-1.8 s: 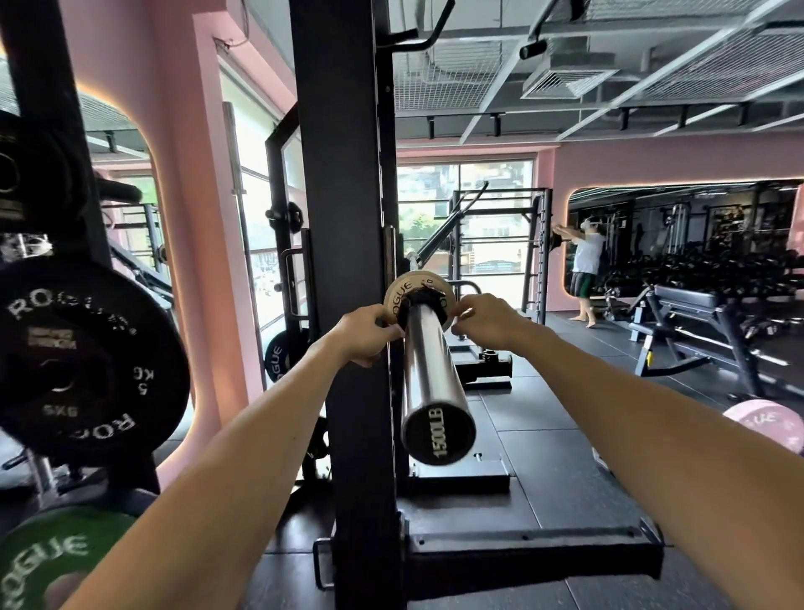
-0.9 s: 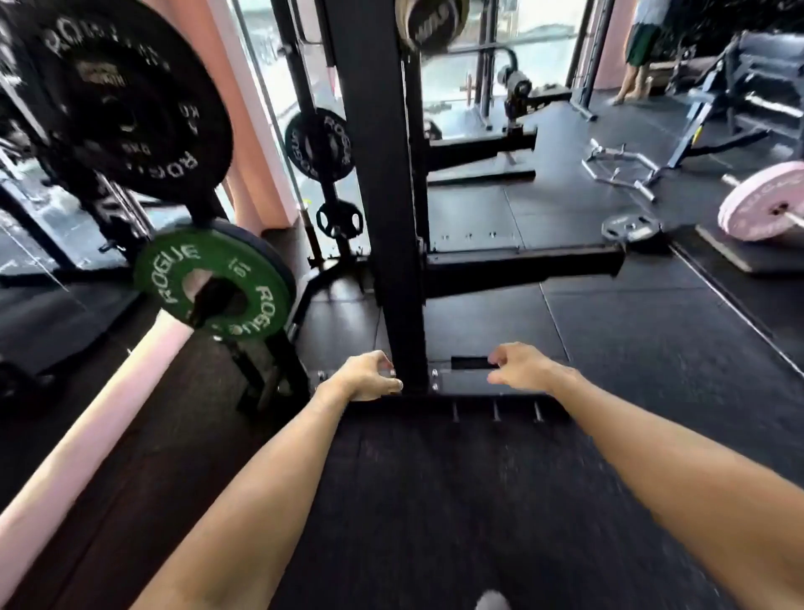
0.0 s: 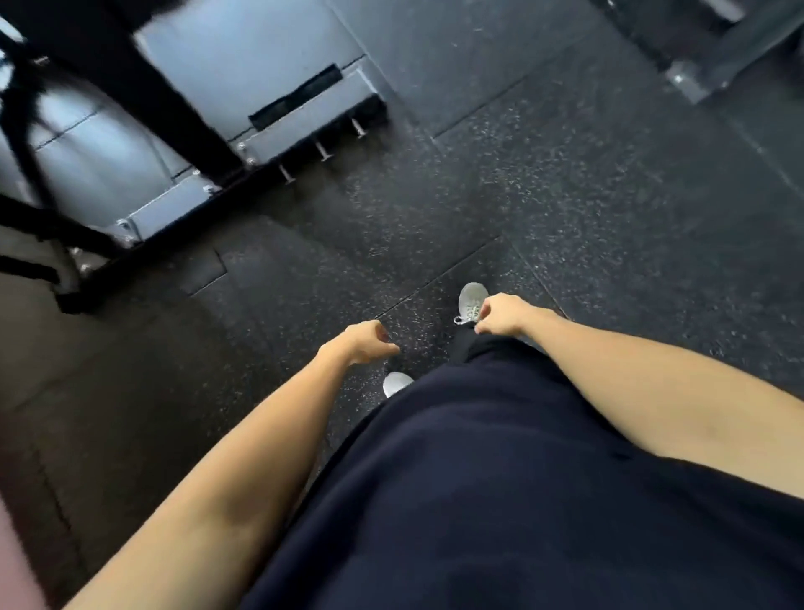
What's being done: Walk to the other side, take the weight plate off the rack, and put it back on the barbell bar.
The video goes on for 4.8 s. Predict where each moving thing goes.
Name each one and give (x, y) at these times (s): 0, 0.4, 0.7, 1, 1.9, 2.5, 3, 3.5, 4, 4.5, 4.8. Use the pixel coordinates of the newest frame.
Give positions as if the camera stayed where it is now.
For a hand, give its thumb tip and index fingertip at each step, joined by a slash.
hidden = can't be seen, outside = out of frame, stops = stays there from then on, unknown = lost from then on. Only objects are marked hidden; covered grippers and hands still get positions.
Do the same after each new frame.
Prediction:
left hand: (402, 345)/(387, 336) (492, 255)/(473, 255) (515, 159)/(496, 165) (507, 55)/(490, 71) outside outside outside outside outside outside outside
right hand: (477, 332)/(484, 324) (575, 249)/(578, 247) (594, 158)/(596, 161) (581, 62)/(582, 69) outside outside outside outside outside outside outside

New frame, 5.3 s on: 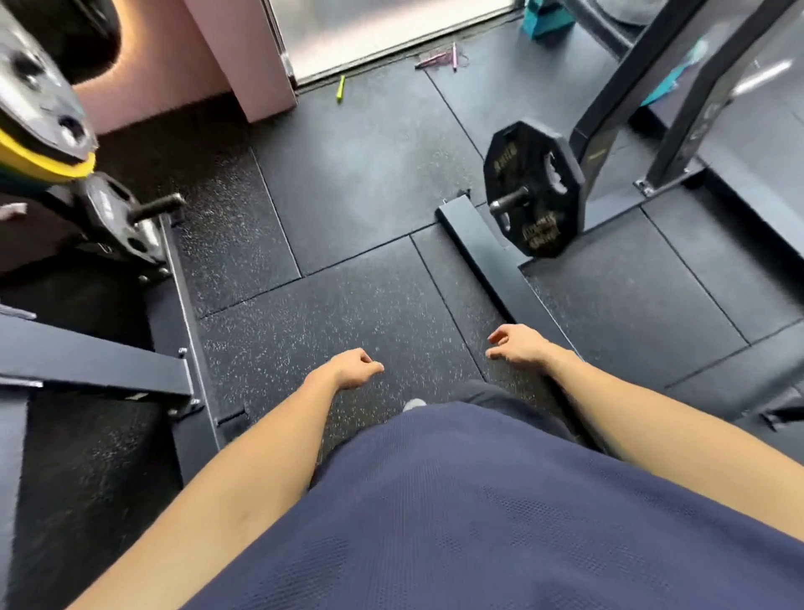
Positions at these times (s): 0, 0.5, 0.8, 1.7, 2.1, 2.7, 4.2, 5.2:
left hand: (383, 365)/(372, 372) (359, 185)/(353, 199) (341, 139)/(335, 154) (240, 65)/(239, 85) (241, 67)/(240, 91) outside/(97, 14) unknown
right hand: (487, 357)/(491, 344) (443, 175)/(445, 174) (422, 121)/(425, 123) (287, 12)/(286, 15) (247, 7)/(235, 17) outside unknown

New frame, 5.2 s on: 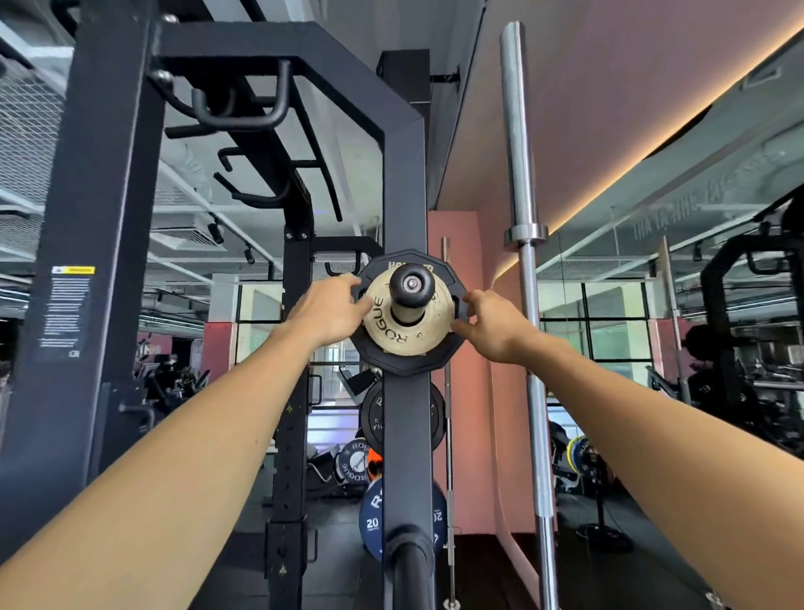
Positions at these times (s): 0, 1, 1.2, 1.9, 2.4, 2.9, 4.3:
small cream Rogue weight plate: (408, 312) (411, 297) (405, 293) outside hidden outside hidden
left hand: (371, 296)/(359, 283) (373, 277)/(372, 287) (351, 265)/(353, 267) outside unknown
right hand: (454, 323)/(463, 317) (457, 294)/(460, 303) (462, 284)/(470, 290) outside outside outside unknown

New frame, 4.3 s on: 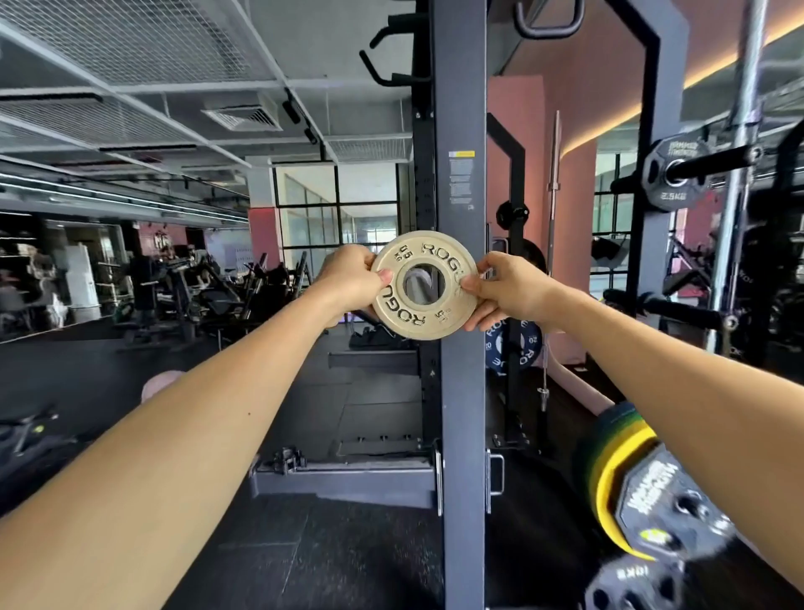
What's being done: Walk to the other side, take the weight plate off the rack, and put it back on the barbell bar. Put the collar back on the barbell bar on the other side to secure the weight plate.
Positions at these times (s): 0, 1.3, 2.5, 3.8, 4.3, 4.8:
small cream Rogue weight plate: (425, 284) (428, 303) (417, 284) stops
left hand: (389, 275)/(389, 277) (399, 294)/(395, 286) (397, 278)/(397, 273) (239, 349)/(226, 335) (257, 383)/(247, 374) (282, 443)/(278, 435)
right hand: (461, 283)/(467, 281) (454, 301)/(460, 303) (434, 280)/(438, 285) (292, 363)/(308, 343) (291, 390)/(301, 375) (307, 435)/(306, 432)

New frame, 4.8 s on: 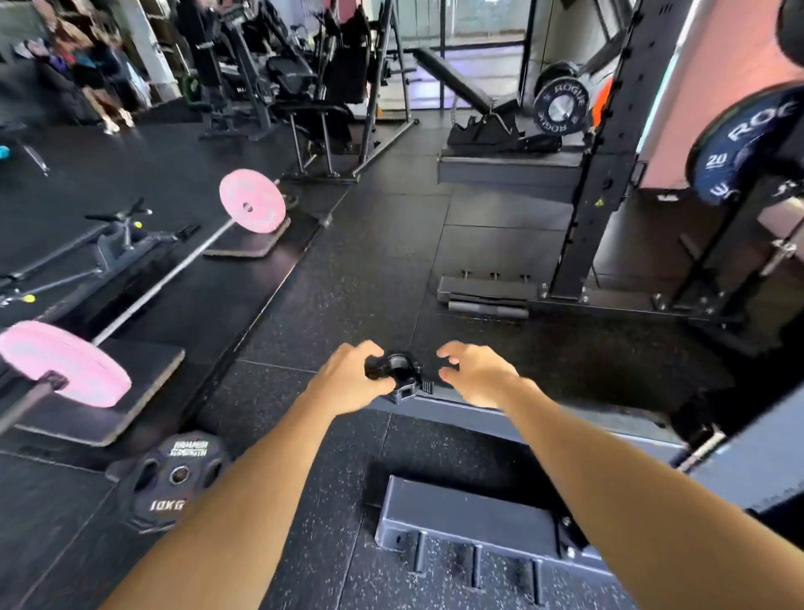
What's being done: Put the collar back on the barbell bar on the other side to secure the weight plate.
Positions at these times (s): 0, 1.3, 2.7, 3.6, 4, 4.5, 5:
black barbell collar: (398, 375) (341, 415) hidden hidden hidden hidden hidden
left hand: (393, 383)/(384, 355) (333, 448)/(333, 423) unknown
right hand: (443, 370)/(437, 354) (429, 430)/(424, 424) unknown

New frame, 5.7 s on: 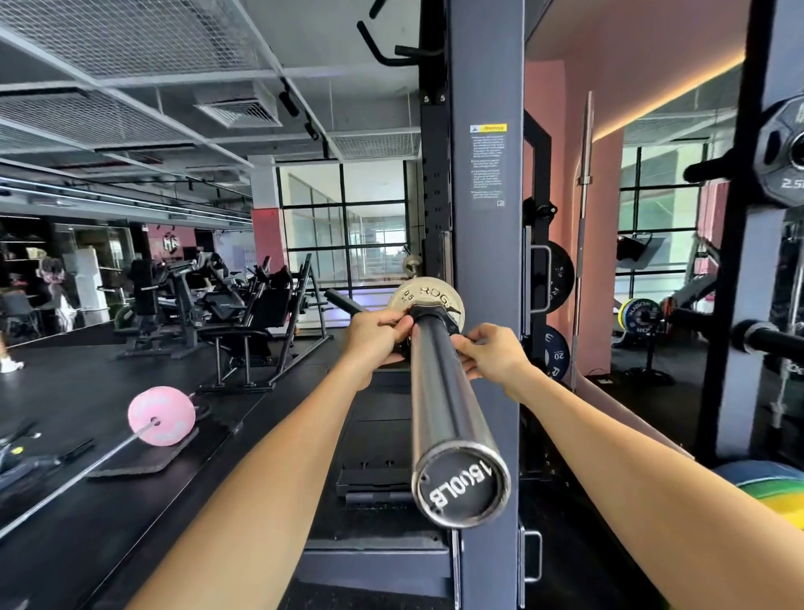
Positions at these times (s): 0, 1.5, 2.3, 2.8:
left hand: (408, 322)/(411, 315) (419, 292)/(414, 308) (440, 285)/(433, 306) (412, 300)/(407, 321)
right hand: (450, 340)/(462, 346) (456, 302)/(446, 283) (448, 318)/(447, 322) (451, 313)/(444, 321)

